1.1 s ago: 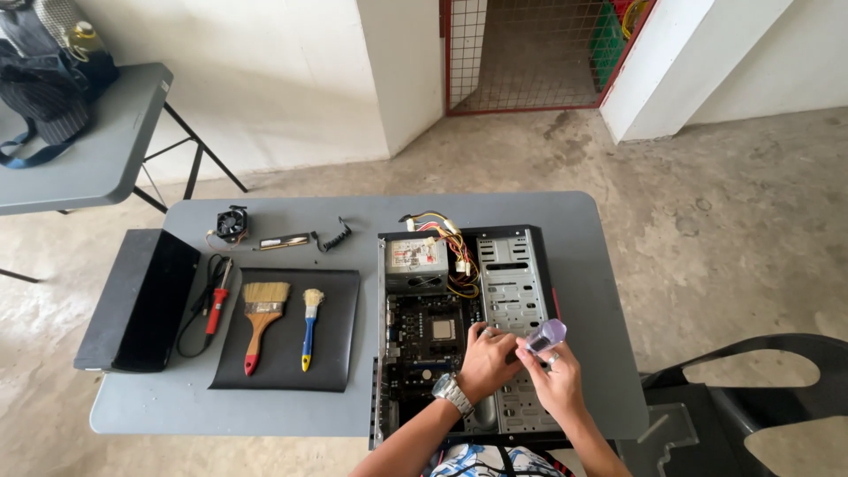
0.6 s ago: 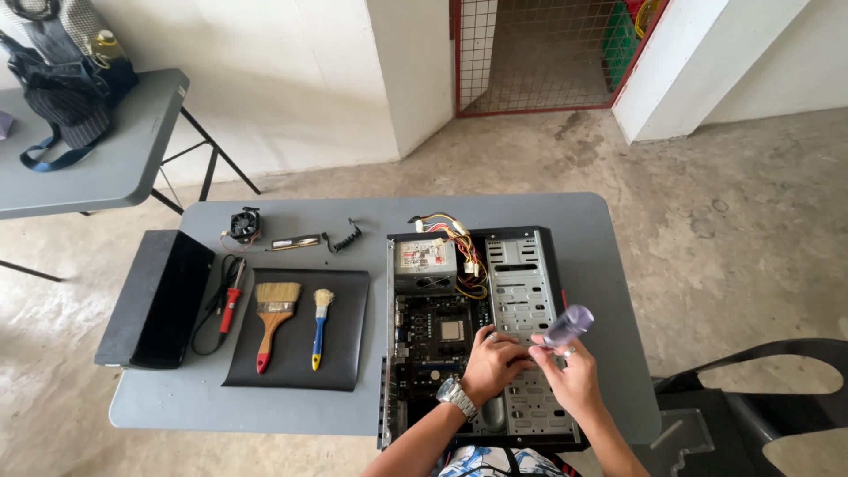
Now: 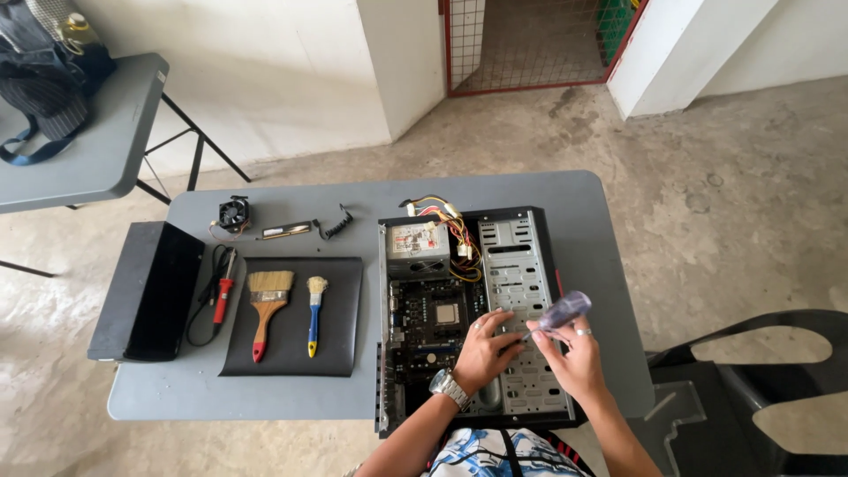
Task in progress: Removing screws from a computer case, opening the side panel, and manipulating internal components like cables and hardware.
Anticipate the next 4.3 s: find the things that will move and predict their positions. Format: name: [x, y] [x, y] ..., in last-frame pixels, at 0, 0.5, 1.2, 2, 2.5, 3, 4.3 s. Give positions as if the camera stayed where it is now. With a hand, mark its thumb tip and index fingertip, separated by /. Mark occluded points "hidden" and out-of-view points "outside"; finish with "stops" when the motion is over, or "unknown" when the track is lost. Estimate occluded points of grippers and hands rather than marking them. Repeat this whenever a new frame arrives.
screwdriver with clear purple handle: [556, 315] [528, 326] [571, 311] [647, 298] [648, 315] [607, 291] [340, 257]
left hand: [522, 347]/[522, 335] [525, 345]/[520, 337] [522, 348]/[520, 337] [522, 338]/[518, 337] [514, 329]/[512, 330] [515, 351]/[513, 337] [293, 329]/[296, 330]
right hand: [535, 337]/[532, 323] [528, 336]/[523, 326] [544, 329]/[540, 322] [598, 317]/[591, 304] [600, 331]/[595, 320] [585, 323]/[580, 310] [347, 288]/[336, 285]

